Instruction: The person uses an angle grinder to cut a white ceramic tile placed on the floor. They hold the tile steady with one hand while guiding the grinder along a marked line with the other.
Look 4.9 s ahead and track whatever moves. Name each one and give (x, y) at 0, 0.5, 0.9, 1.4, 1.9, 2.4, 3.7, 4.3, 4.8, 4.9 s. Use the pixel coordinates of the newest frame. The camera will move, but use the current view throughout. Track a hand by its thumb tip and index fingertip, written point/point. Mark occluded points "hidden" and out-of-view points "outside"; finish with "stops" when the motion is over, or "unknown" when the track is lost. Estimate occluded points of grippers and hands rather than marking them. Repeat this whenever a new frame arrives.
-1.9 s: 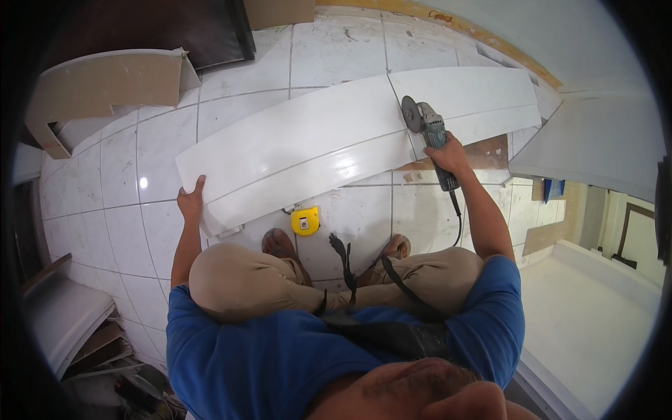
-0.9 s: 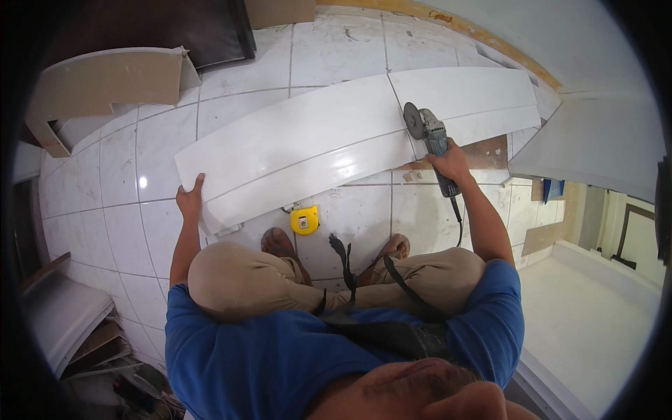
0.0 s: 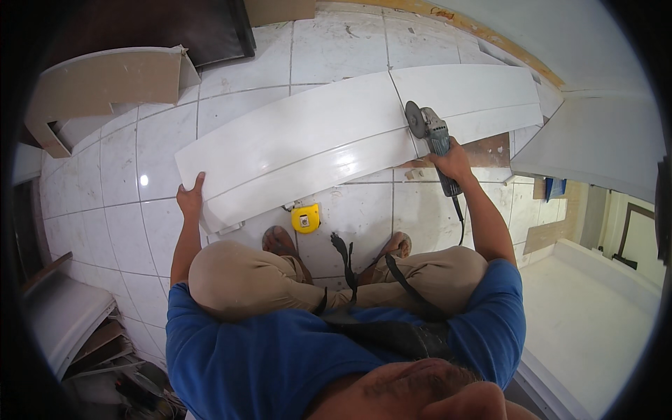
grey-green corded angle grinder: (438, 138) (439, 143) (438, 142) (439, 144) (440, 147) (442, 151) (444, 155) (441, 150) (439, 140) (439, 139)
right hand: (431, 156)/(445, 142) (432, 160)/(446, 147) (431, 158)/(446, 145) (431, 160)/(445, 148) (432, 163)/(445, 151) (435, 168)/(446, 154) (437, 173)/(450, 157) (434, 168)/(447, 153) (431, 158)/(445, 144) (431, 157)/(445, 143)

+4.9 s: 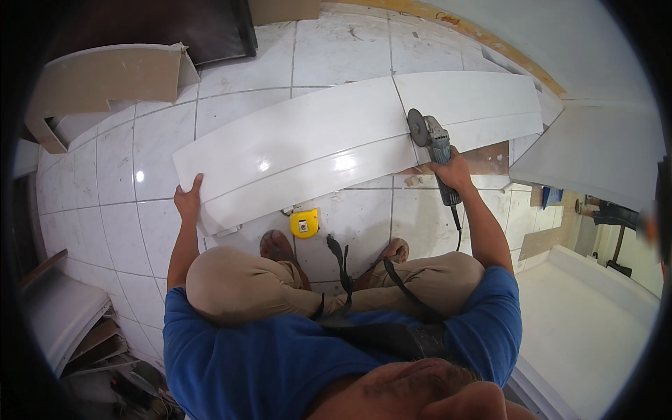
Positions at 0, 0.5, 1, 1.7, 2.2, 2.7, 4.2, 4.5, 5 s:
grey-green corded angle grinder: (440, 146) (439, 142) (440, 145) (438, 139) (436, 135) (439, 146) (439, 144) (439, 142) (437, 131)
right hand: (431, 164)/(446, 150) (430, 162)/(445, 149) (431, 164)/(445, 151) (429, 157)/(444, 145) (428, 152)/(443, 140) (430, 164)/(444, 151) (431, 162)/(446, 148) (431, 161)/(444, 148) (429, 149)/(443, 136)

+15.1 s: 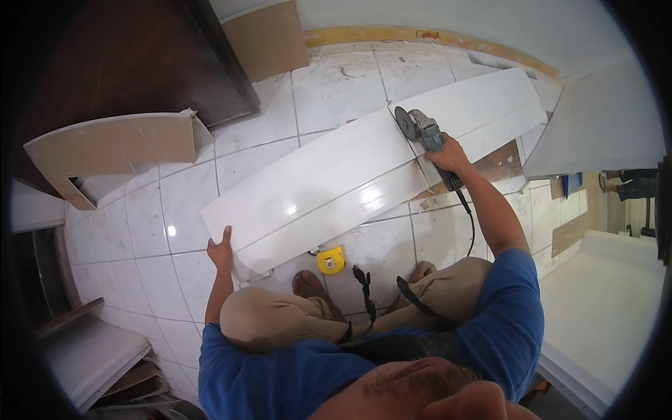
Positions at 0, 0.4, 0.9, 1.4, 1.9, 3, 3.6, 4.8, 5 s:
grey-green corded angle grinder: (432, 136) (428, 138) (427, 138) (423, 136) (425, 142) (420, 136) stops
right hand: (427, 157)/(441, 138) (425, 158)/(439, 139) (424, 156)/(436, 140) (420, 157)/(435, 136) (421, 162)/(434, 143) (417, 156)/(432, 137) (417, 153)/(428, 138) stops

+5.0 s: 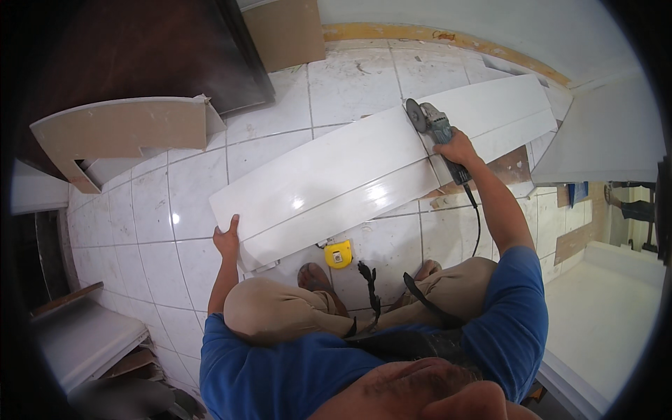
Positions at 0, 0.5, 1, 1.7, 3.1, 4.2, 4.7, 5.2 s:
grey-green corded angle grinder: (440, 130) (438, 127) (438, 127) (438, 128) (433, 118) (434, 116) (437, 121) (438, 122)
right hand: (438, 148)/(448, 135) (435, 145)/(445, 132) (434, 145)/(444, 131) (435, 146)/(446, 132) (430, 135)/(439, 124) (428, 134)/(439, 122) (432, 138)/(442, 127) (433, 141)/(444, 130)

